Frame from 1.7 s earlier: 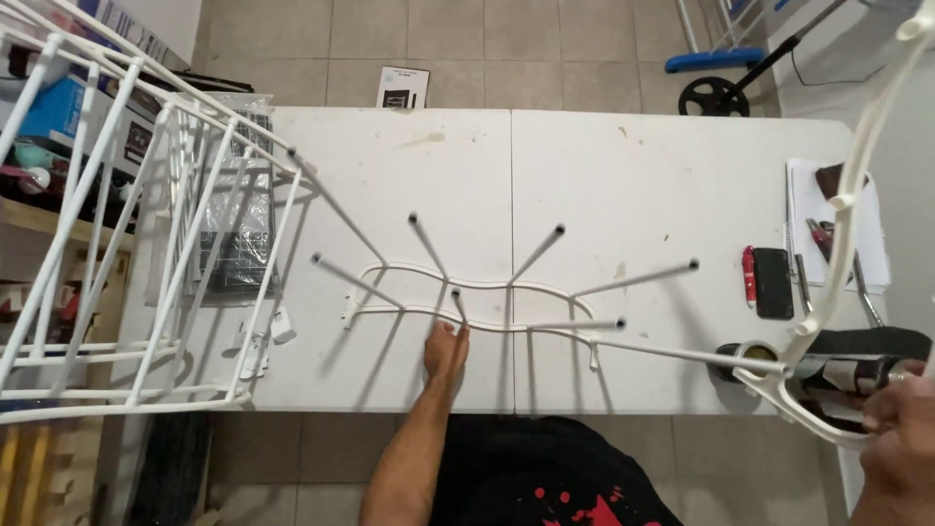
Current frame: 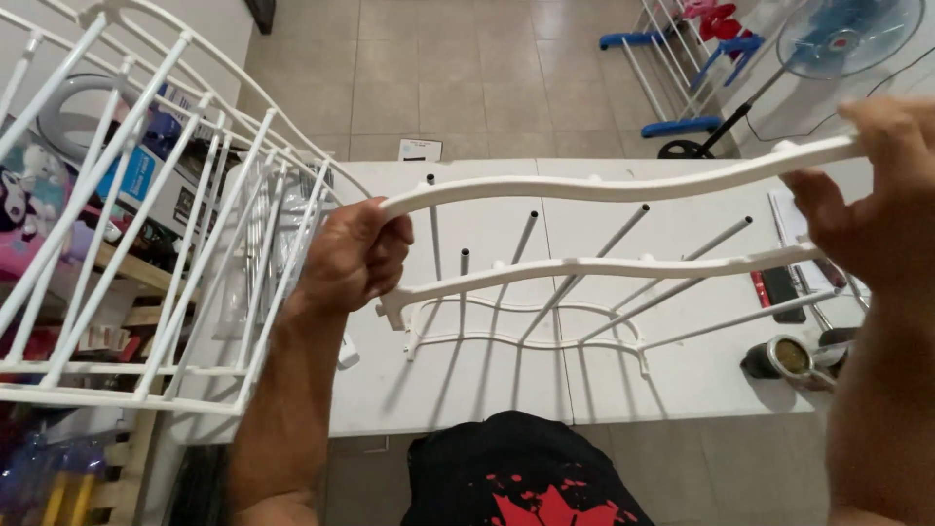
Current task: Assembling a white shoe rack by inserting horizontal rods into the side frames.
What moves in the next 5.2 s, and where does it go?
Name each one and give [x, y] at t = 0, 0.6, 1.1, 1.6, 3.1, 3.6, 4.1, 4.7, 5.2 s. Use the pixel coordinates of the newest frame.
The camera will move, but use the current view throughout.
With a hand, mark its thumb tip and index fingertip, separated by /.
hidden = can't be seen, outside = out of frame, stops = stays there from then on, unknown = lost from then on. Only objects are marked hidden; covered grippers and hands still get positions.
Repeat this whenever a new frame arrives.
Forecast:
white wavy side frame: [621, 222] [608, 214] [588, 210] [586, 212] [599, 224] [599, 223] [593, 231] [590, 226] [591, 223]
left hand: [374, 204]/[407, 242] [398, 187]/[407, 206] [380, 201]/[393, 201] [445, 182]/[446, 162] [472, 261]/[488, 249] [474, 260]/[494, 261] [465, 257]/[501, 266] [469, 245]/[488, 262] [521, 247]/[519, 217]
right hand: [799, 157]/[830, 135] [712, 199]/[730, 218] [673, 183]/[687, 197] [664, 190]/[671, 202] [556, 272]/[556, 248] [551, 251]/[538, 240] [547, 256]/[530, 244] [567, 271]/[559, 253] [562, 244]/[566, 243]

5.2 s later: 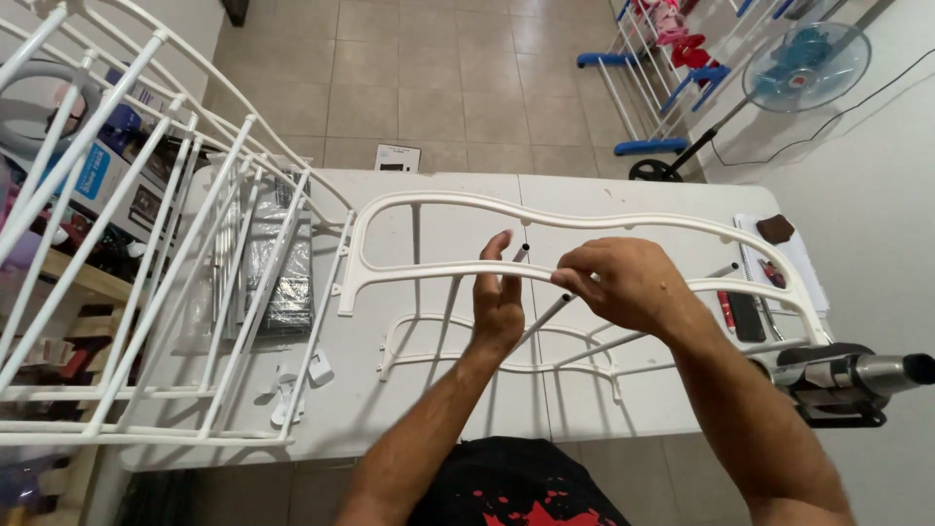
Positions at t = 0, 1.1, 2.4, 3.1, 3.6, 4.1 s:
white wavy side frame: [584, 248] [584, 249] [571, 258] stops
left hand: [513, 268]/[510, 237] [526, 224]/[536, 229] [550, 310]/[568, 303] [565, 295]/[559, 324] [567, 286]/[563, 319] [566, 287]/[567, 324]
right hand: [556, 269]/[559, 267] [544, 221]/[531, 208] [588, 307]/[579, 288] [584, 301]/[571, 285] [581, 297]/[570, 283] [575, 302]/[564, 288]

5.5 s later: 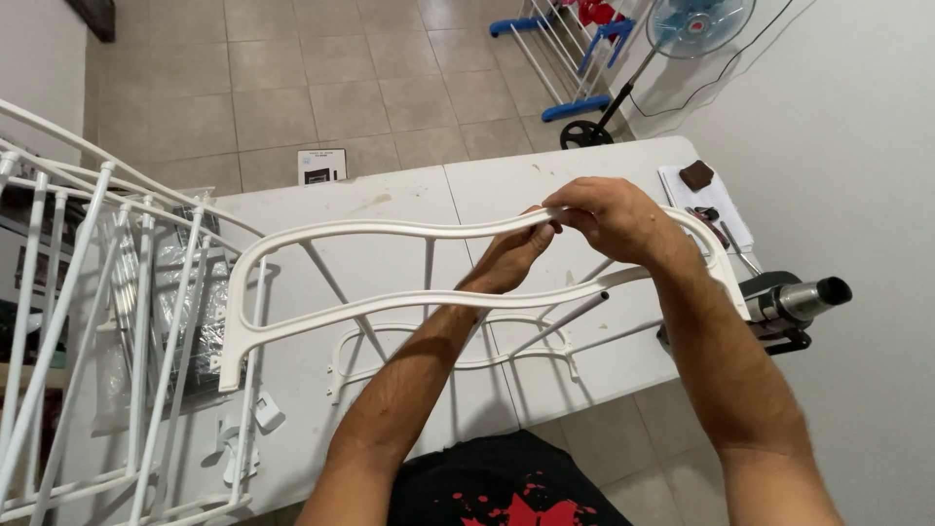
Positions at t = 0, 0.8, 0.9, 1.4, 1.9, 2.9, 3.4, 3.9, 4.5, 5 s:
white wavy side frame: [482, 263] [463, 258] [466, 274] [468, 276] [470, 224] [461, 227] [465, 228] [456, 235] [439, 237] [442, 236]
white shoe rack frame with rods: [460, 314] [465, 309] [462, 311] [466, 323] [451, 290] [439, 288] stops
left hand: [553, 217]/[556, 231] [471, 278]/[480, 265] [461, 326]/[471, 323] [471, 282]/[499, 305] [543, 319]/[554, 304] [566, 294]/[561, 325] [571, 298]/[576, 319] [565, 297]/[555, 325] [619, 275]/[634, 274] [629, 272]/[636, 294]
right hand: [557, 217]/[540, 209] [636, 259]/[628, 237] [618, 296]/[614, 266] [579, 305]/[586, 277] [575, 298]/[574, 281] [582, 292]/[565, 287] [582, 293]/[564, 293] [685, 302]/[694, 279] [660, 284]/[655, 262] [662, 283]/[660, 261]

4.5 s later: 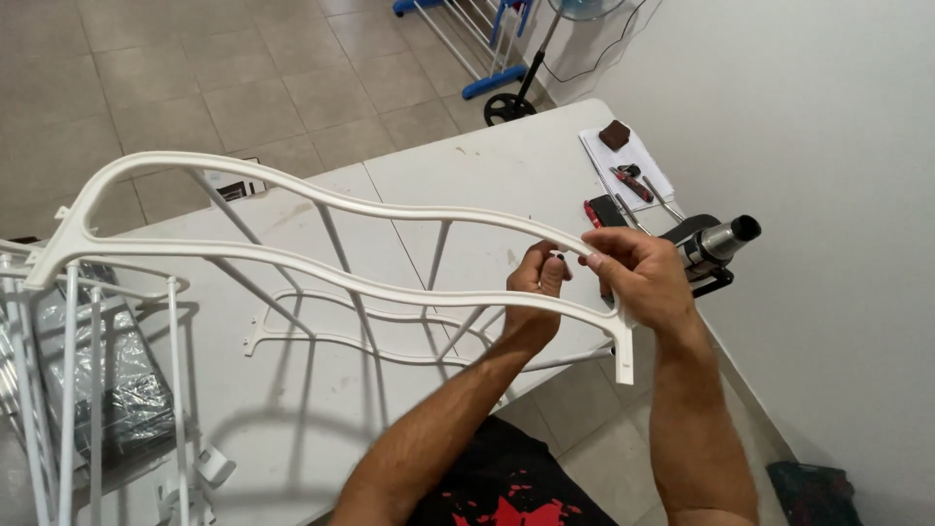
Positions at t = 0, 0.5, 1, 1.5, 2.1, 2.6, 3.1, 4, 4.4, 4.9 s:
white wavy side frame: [358, 245] [361, 245] [357, 247] [350, 235] [351, 237] [352, 237] [351, 237] [340, 245] [341, 240] [392, 229]
left hand: [550, 255]/[565, 250] [561, 249]/[571, 268] [563, 242]/[562, 272] [562, 238]/[557, 251] [589, 319]/[590, 351] [601, 304]/[621, 333] [619, 305]/[624, 341] [596, 327]/[606, 321] [359, 336]/[342, 333] [348, 253]/[378, 265]
right hand: [591, 257]/[583, 236] [592, 256]/[587, 234] [590, 261]/[583, 245] [629, 273]/[605, 268] [608, 322]/[623, 282] [608, 327]/[615, 302] [603, 328]/[608, 303] [615, 316]/[621, 265] [587, 310]/[584, 254] [616, 315]/[612, 261]

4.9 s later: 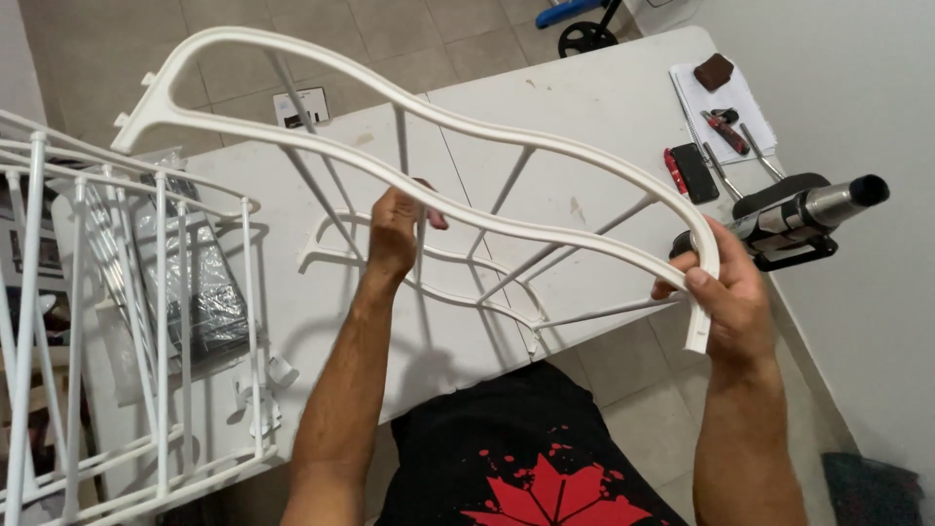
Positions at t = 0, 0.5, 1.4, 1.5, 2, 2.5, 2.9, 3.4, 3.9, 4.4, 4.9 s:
white wavy side frame: [453, 164] [560, 133] [639, 185] [640, 178] [694, 200] [707, 215] [770, 252] [770, 233] [751, 250] [732, 268] [781, 239]
white shoe rack frame with rods: [431, 234] [487, 233] [483, 256] [488, 261] [515, 261] [526, 274] [562, 321] [568, 319] [556, 328] [549, 335] [565, 308]
left hand: [407, 186]/[435, 203] [528, 229]/[521, 254] [578, 258]/[550, 264] [576, 262]/[549, 269] [385, 380]/[397, 374] [240, 259]/[318, 260] [305, 368]/[340, 384] [303, 414]/[376, 397] [319, 374]/[383, 360] [345, 339]/[404, 344] [265, 401]/[377, 394]
right hand: [691, 275]/[694, 216] [794, 249]/[773, 203] [651, 153]/[655, 121] [648, 154]/[644, 147] [726, 217]/[725, 233] [808, 200]/[748, 188] [780, 257]/[744, 231] [813, 260]/[761, 262] [782, 254]/[746, 254] [682, 258]/[659, 257] [850, 250]/[770, 282]

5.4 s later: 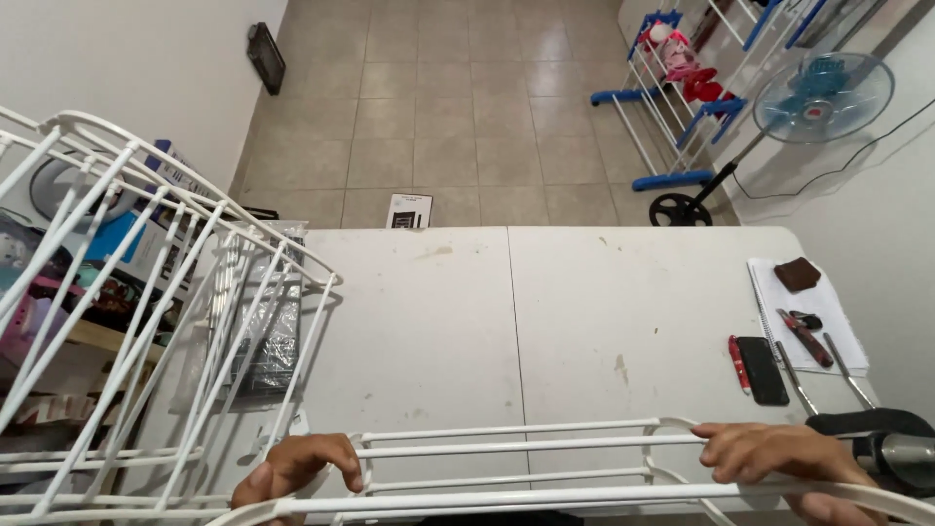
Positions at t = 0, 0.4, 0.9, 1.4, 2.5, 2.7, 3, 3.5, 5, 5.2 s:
white wavy side frame: [716, 475] [745, 446] [711, 429] [739, 459] [726, 415] [724, 414] [718, 419] [736, 392] [780, 353] [737, 336]
white shoe rack frame with rods: [519, 468] [527, 444] [519, 431] [529, 464] [525, 424] [524, 421] [520, 423] [534, 399] [539, 371] [528, 351]
left hand: [272, 470]/[356, 473] [309, 386]/[355, 406] [322, 416]/[341, 399] [346, 477]/[378, 471] [321, 430]/[361, 433] [327, 439]/[363, 430] [314, 416]/[367, 431] [330, 403]/[379, 427] [305, 379]/[362, 394] [318, 394]/[361, 388]
right hand: [801, 489]/[738, 473] [718, 389]/[699, 414] [669, 370]/[681, 380] [766, 463]/[714, 481] [764, 407]/[721, 434] [752, 409]/[723, 434] [755, 402]/[704, 427] [736, 387]/[696, 444] [775, 362]/[712, 394] [751, 341]/[708, 374]

